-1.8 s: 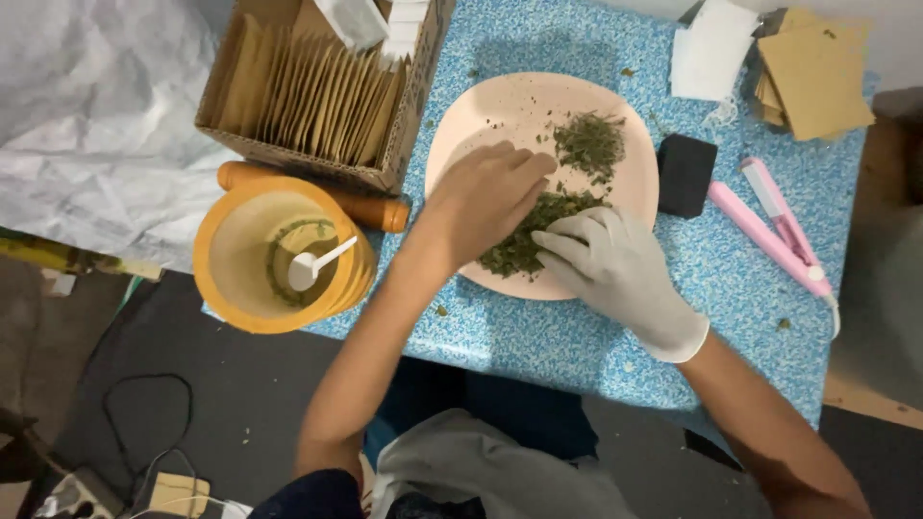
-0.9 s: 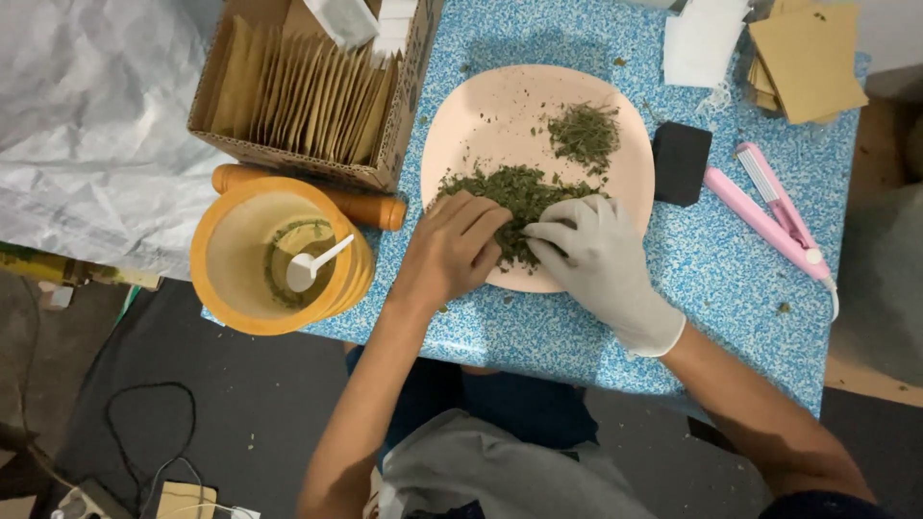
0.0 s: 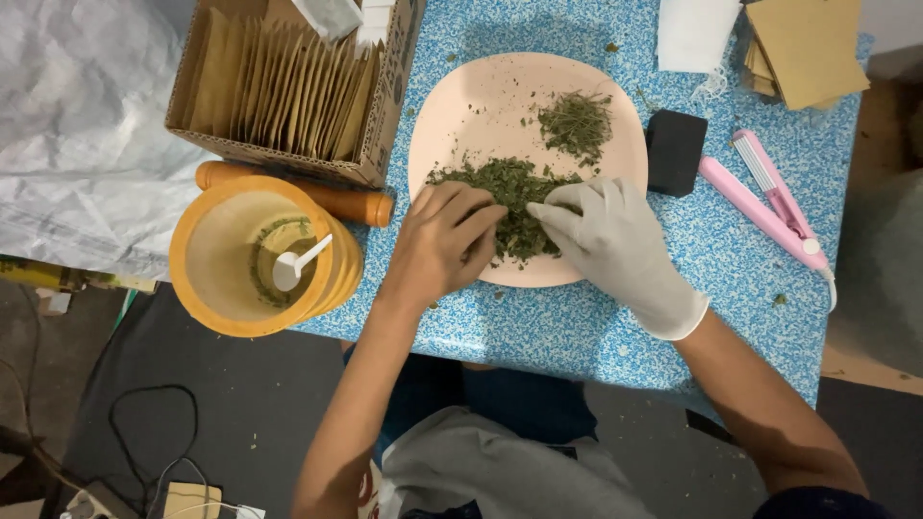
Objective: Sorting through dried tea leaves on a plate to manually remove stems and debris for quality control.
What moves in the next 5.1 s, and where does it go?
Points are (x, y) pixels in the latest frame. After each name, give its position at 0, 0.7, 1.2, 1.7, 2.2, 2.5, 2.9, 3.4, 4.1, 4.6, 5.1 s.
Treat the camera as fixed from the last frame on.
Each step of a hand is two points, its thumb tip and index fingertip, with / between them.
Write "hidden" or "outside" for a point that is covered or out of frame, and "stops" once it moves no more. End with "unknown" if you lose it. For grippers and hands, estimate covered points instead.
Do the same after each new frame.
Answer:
left hand: (489, 220)/(504, 215) (507, 220)/(514, 214) (504, 223)/(513, 219) (507, 222)/(504, 225) (521, 230)/(512, 233) (517, 229)/(507, 231) (521, 235)/(508, 238) (521, 232)/(502, 241) (508, 221)/(501, 229) (511, 234)/(492, 234) (508, 235)/(499, 229)
right hand: (544, 213)/(543, 216) (522, 222)/(529, 221) (523, 227)/(533, 224) (544, 217)/(539, 211) (516, 232)/(523, 220) (531, 223)/(531, 215) (521, 229)/(524, 226) (514, 244)/(522, 233) (529, 222)/(532, 219) (602, 108)/(602, 96) (594, 214)/(601, 205)

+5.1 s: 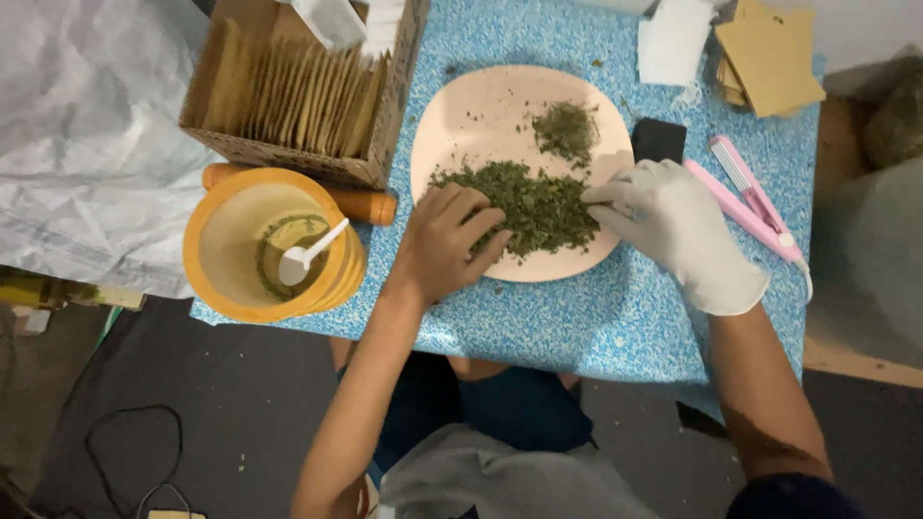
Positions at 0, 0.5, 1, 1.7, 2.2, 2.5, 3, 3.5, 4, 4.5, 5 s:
pile of dried green tea leaves: (522, 206) (520, 204) (518, 203) (515, 199) (512, 193) (510, 192) (516, 200) (515, 201) (514, 197) stops
left hand: (509, 228)/(499, 224) (510, 234)/(501, 225) (509, 234)/(500, 226) (533, 226)/(532, 220) (555, 229)/(550, 230) (554, 226)/(546, 231) (524, 222)/(524, 231) (532, 226)/(525, 235) (551, 227)/(544, 236) (550, 232)/(545, 239) (550, 236)/(551, 239)
right hand: (587, 211)/(593, 203) (575, 241)/(587, 224) (579, 235)/(579, 224) (560, 227)/(571, 217) (550, 235)/(561, 224) (550, 235)/(558, 226) (560, 223)/(562, 218) (572, 216)/(572, 209) (567, 208)/(569, 193) (561, 212)/(566, 193) (566, 222)/(545, 196)

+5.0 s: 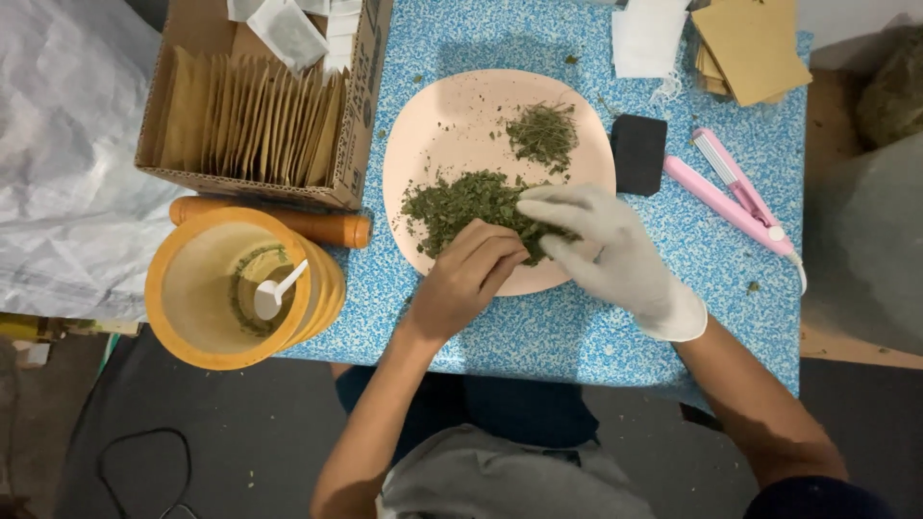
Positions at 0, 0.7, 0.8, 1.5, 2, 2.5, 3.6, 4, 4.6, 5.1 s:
left hand: (527, 250)/(528, 253) (522, 250)/(525, 260) (520, 251)/(522, 257) (517, 244)/(516, 244) (494, 234)/(497, 229) (481, 234)/(498, 225) (480, 239)/(495, 239) (481, 239)/(498, 239) (491, 236)/(509, 230) (517, 236)/(517, 229)
right hand: (544, 233)/(519, 209) (555, 221)/(532, 220) (557, 227)/(530, 211) (533, 242)/(536, 235) (563, 102)/(561, 118) (577, 108)/(567, 93) (559, 217)/(556, 208) (532, 200)/(529, 194) (539, 205)/(545, 198) (523, 233)/(526, 232)

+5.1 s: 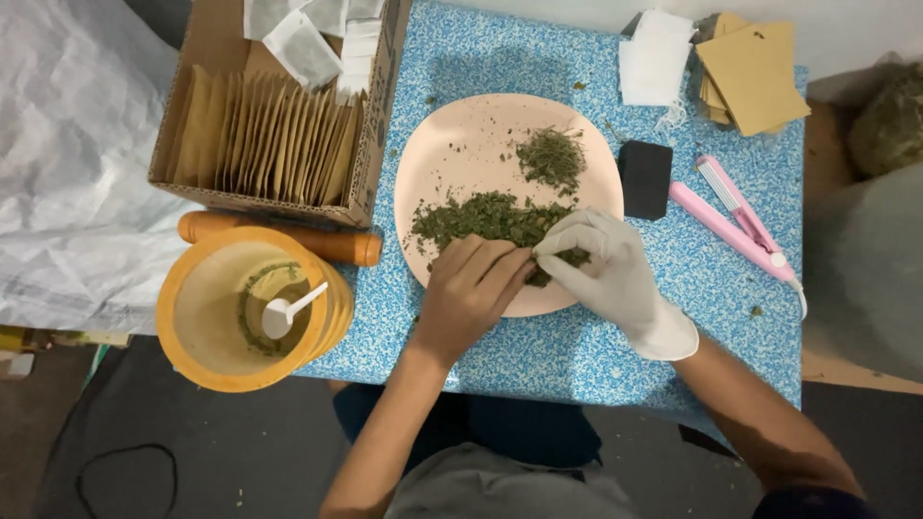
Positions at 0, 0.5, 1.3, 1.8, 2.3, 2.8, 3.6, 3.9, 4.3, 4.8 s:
pile of dried green tea leaves: (498, 229) (498, 231) (499, 230) (499, 228) (514, 243) (517, 241) (495, 251) (481, 253) (491, 236) (493, 250)
left hand: (530, 260)/(531, 253) (519, 253)/(522, 253) (523, 256)/(521, 258) (525, 257)/(520, 263) (510, 254)/(501, 265) (518, 262)/(507, 263) (459, 274)/(466, 230) (455, 362)/(446, 322) (444, 344)/(438, 300) (437, 247)/(456, 228)
right hand: (535, 257)/(538, 256) (544, 240)/(540, 230) (529, 257)/(537, 245) (532, 252)/(542, 253) (568, 133)/(569, 127) (586, 180)/(589, 176) (509, 240)/(506, 233) (469, 249)/(437, 228) (475, 271)/(449, 260) (520, 252)/(484, 230)

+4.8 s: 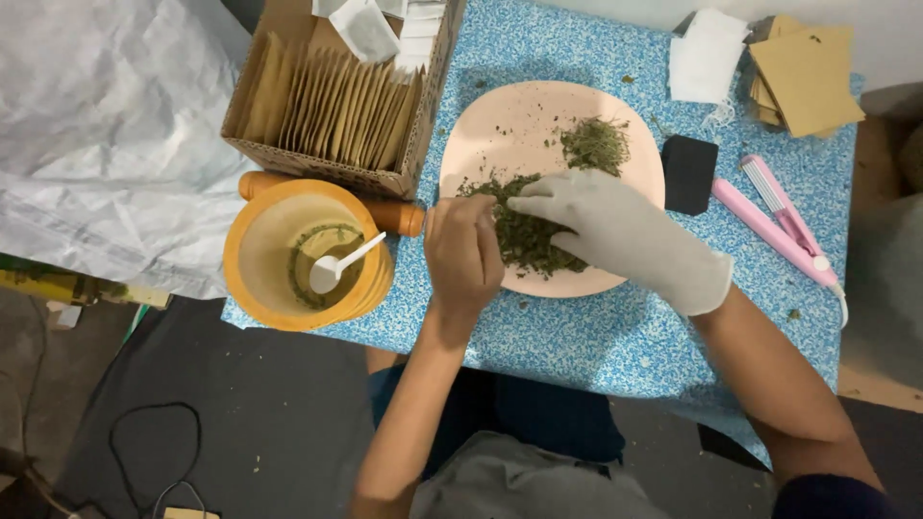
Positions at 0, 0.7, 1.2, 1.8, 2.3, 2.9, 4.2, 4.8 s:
left hand: (479, 215)/(500, 199) (479, 202)/(494, 191) (517, 217)/(520, 198) (550, 227)/(554, 222) (557, 235)/(560, 233) (544, 227)/(554, 226) (542, 230)/(556, 231) (569, 240)/(577, 242)
right hand: (555, 233)/(521, 210) (520, 228)/(510, 217) (544, 208)/(531, 192) (558, 236)/(549, 216) (558, 245)/(550, 220) (559, 245)/(549, 218) (570, 236)/(562, 211) (558, 236)/(548, 214)

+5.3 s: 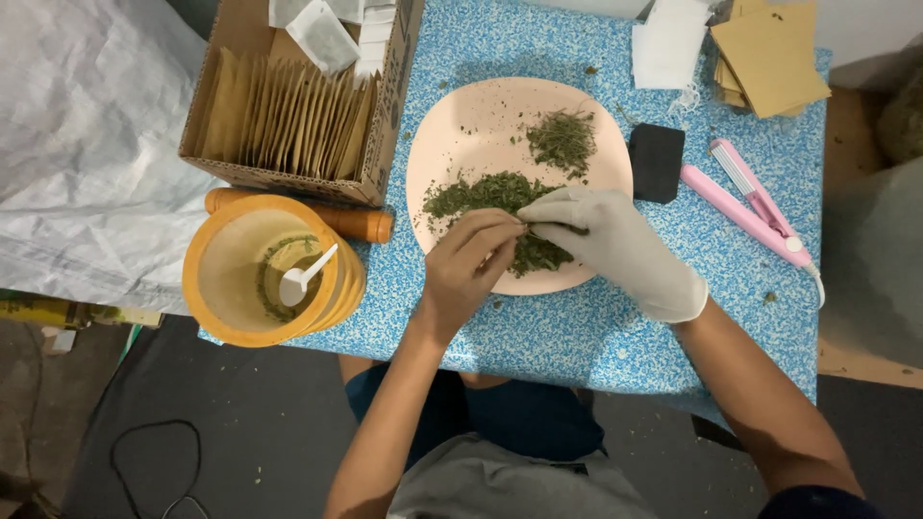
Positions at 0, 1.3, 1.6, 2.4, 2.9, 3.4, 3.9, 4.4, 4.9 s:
left hand: (516, 229)/(526, 229) (507, 229)/(519, 227) (513, 231)/(524, 228) (510, 228)/(520, 224) (513, 229)/(522, 226) (494, 226)/(495, 232) (522, 228)/(525, 226) (514, 222)/(513, 231) (522, 225)/(524, 213)

